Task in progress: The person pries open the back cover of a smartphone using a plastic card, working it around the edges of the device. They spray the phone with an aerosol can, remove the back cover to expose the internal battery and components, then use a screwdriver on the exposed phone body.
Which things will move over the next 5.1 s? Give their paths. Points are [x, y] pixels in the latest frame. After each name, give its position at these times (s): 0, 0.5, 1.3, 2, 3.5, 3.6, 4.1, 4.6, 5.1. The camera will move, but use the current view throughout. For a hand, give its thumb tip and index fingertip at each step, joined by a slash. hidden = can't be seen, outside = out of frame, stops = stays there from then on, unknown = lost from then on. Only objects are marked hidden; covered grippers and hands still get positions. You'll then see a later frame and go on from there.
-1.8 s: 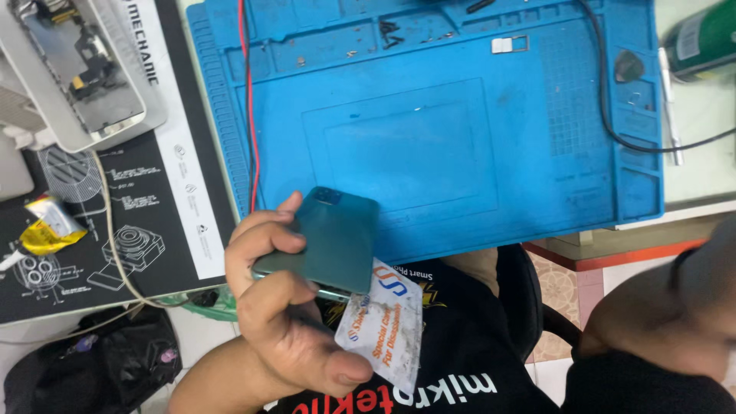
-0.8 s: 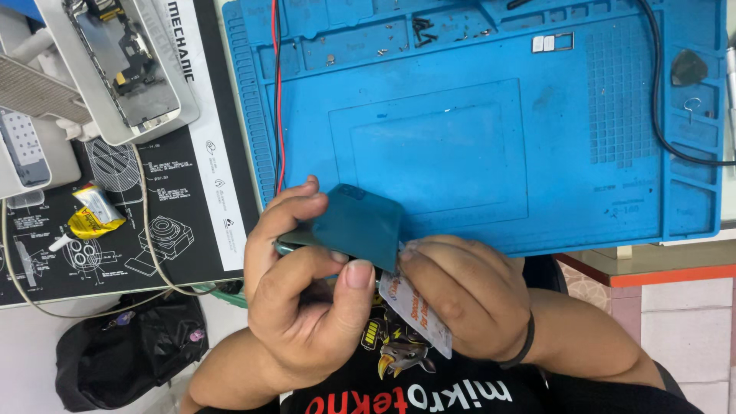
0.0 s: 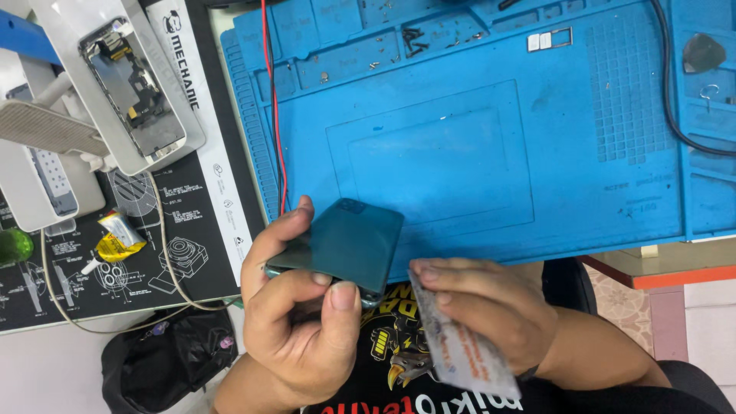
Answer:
teal smartphone: [343, 247] [342, 247] [344, 247] [342, 240] [406, 218] [406, 225] [409, 233] stops
printed plastic pry card: [460, 343] [406, 324] [409, 308] [457, 324] [504, 253] [514, 263] [579, 275] [598, 331] [559, 344]
left hand: [348, 284]/[318, 276] [348, 288]/[315, 280] [352, 291]/[318, 282] [394, 285]/[315, 260] [403, 247]/[423, 237] [407, 249]/[426, 240] [389, 270]/[418, 261] [388, 284]/[414, 276] [396, 289]/[420, 278]
right hand: [431, 317]/[443, 293] [397, 291]/[405, 273] [400, 278]/[403, 256] [415, 291]/[431, 271] [476, 258]/[480, 243] [480, 260]/[483, 245] [496, 269]/[520, 247] [524, 330]/[517, 276] [502, 333]/[495, 278]

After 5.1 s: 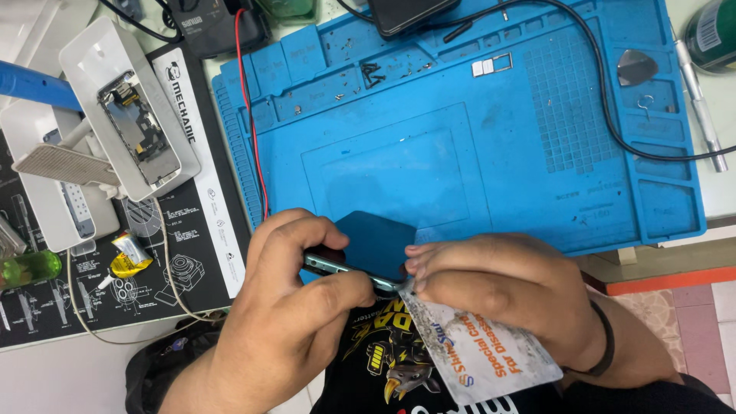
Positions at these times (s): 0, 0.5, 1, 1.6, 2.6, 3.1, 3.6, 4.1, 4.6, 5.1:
teal smartphone: [366, 247] [367, 246] [367, 248] [369, 244] [359, 239] [358, 237] stops
printed plastic pry card: [483, 345] [508, 319] [478, 352] [451, 305] [472, 297] [470, 263] [457, 269] [440, 276] [435, 271] [459, 251]
left hand: [354, 299]/[365, 286] [371, 304]/[378, 301] [373, 303]/[378, 300] [376, 295]/[382, 282] [389, 296]/[364, 282] [387, 290]/[368, 273] [381, 290]/[366, 272] [376, 292]/[366, 272] [378, 288]/[366, 263] [377, 292]/[366, 262]
right hand: [437, 336]/[424, 285] [447, 308]/[446, 274] [439, 334]/[425, 287] [427, 298]/[421, 253] [426, 299]/[430, 262] [424, 263]/[431, 241] [424, 272]/[428, 244] [421, 280]/[416, 241] [421, 274]/[415, 239] [423, 253]/[427, 232]

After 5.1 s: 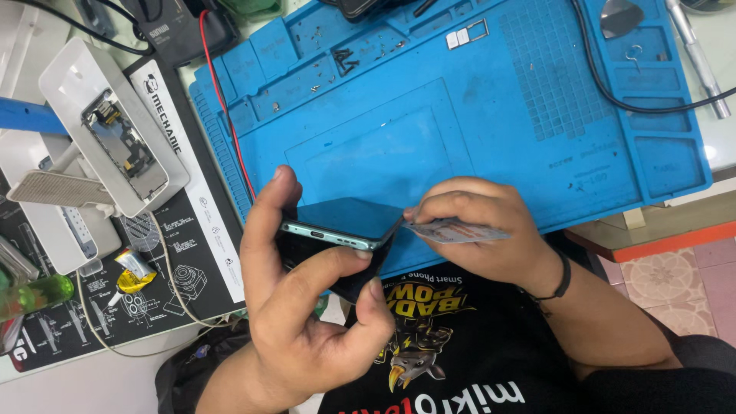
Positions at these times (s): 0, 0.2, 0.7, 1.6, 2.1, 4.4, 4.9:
teal smartphone: [340, 223] [341, 222] [340, 221] [340, 226] [340, 229] [338, 211] [353, 187]
printed plastic pry card: [455, 231] [463, 233] [460, 243] [450, 244] [465, 232] [427, 243] [431, 233]
left hand: [370, 281]/[354, 251] [369, 283]/[354, 252] [372, 288]/[360, 252] [372, 292]/[370, 252] [390, 272]/[343, 263] [412, 251]/[350, 253] [420, 225]/[351, 233]
right hand: [419, 237]/[420, 216] [419, 234]/[426, 216] [417, 241]/[424, 222] [426, 250]/[419, 221] [420, 234]/[426, 219] unknown

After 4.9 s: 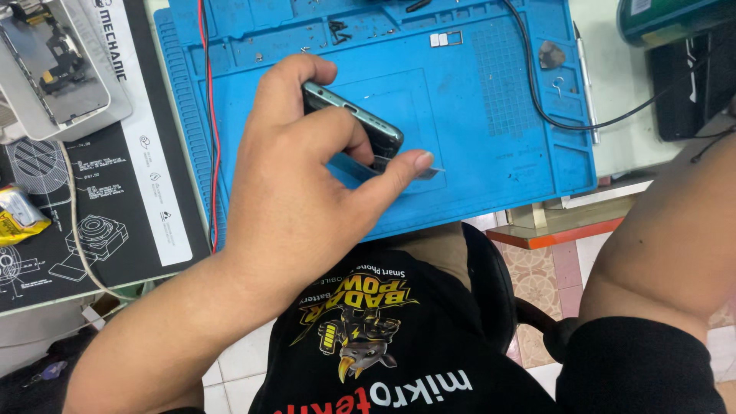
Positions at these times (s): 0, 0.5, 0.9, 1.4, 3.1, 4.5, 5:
teal smartphone: [359, 121] [388, 67] [408, 77] [410, 82] [385, 94] [385, 104] [362, 114]
printed plastic pry card: [423, 173] [439, 132] [446, 134] [446, 138] [443, 147] [426, 190] [417, 198]
green aerosol can: [686, 163] [703, 247] [546, 224] [520, 218] [611, 55] stops
left hand: [412, 166]/[349, 165] [437, 102]/[379, 106] [451, 109]/[388, 112] [452, 115]/[387, 118] [438, 136]/[378, 131] [388, 167]/[367, 137] [369, 194]/[357, 142]

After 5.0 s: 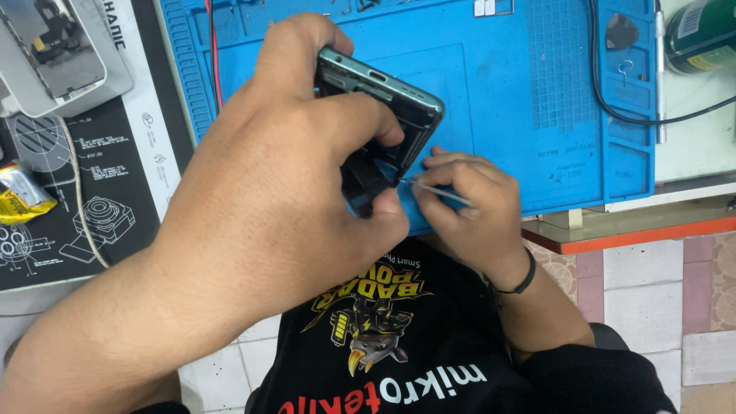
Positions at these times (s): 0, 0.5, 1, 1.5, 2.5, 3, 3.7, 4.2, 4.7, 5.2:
teal smartphone: [385, 109] [291, 95] [305, 130] [324, 152] [330, 149] [334, 150] [333, 152] [333, 153] [327, 146] [341, 158]
printed plastic pry card: [440, 193] [481, 120] [451, 128] [450, 148] [449, 156] [452, 181] [446, 185] [438, 181] [438, 164] [437, 167]
left hand: [388, 202]/[378, 142] [282, 147]/[262, 93] [271, 177]/[260, 138] [277, 170]/[288, 166] [367, 167]/[380, 159] [363, 165]/[378, 163] [349, 167]/[365, 178] [352, 169]/[366, 177] [361, 160]/[368, 163] [355, 174]/[366, 179]
right hand: [416, 186]/[428, 179] [455, 142]/[458, 116] [429, 141]/[436, 121] [429, 156]/[433, 140] [429, 161]/[430, 145] [423, 171]/[431, 162] [420, 179]/[425, 161] [414, 180]/[419, 166] [418, 172]/[424, 153] [418, 189]/[428, 141]

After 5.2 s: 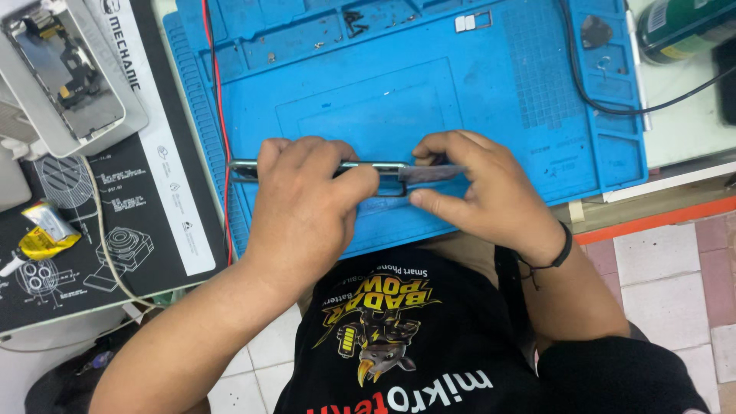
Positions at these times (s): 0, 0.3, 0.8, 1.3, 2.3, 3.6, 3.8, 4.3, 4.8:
teal smartphone: [339, 171] [329, 172] [330, 168] [331, 157] [330, 157] [326, 158] [326, 159] [327, 168] [328, 167]
printed plastic pry card: [431, 174] [423, 177] [431, 172] [440, 155] [438, 151] [432, 158] [431, 157] [430, 176] [433, 188]
green aerosol can: [688, 25] [688, 25] [700, 106] [719, 223] [561, 245] [686, 23] stops
left hand: [353, 185]/[364, 190] [350, 197]/[357, 194] [351, 185]/[359, 189] [351, 170]/[369, 169] [352, 165]/[368, 166] [358, 172]/[360, 173] [360, 173]/[359, 172] [397, 177]/[354, 201] [388, 167]/[351, 197]
right hand: [416, 197]/[420, 150] [644, 121]/[722, 83] unknown

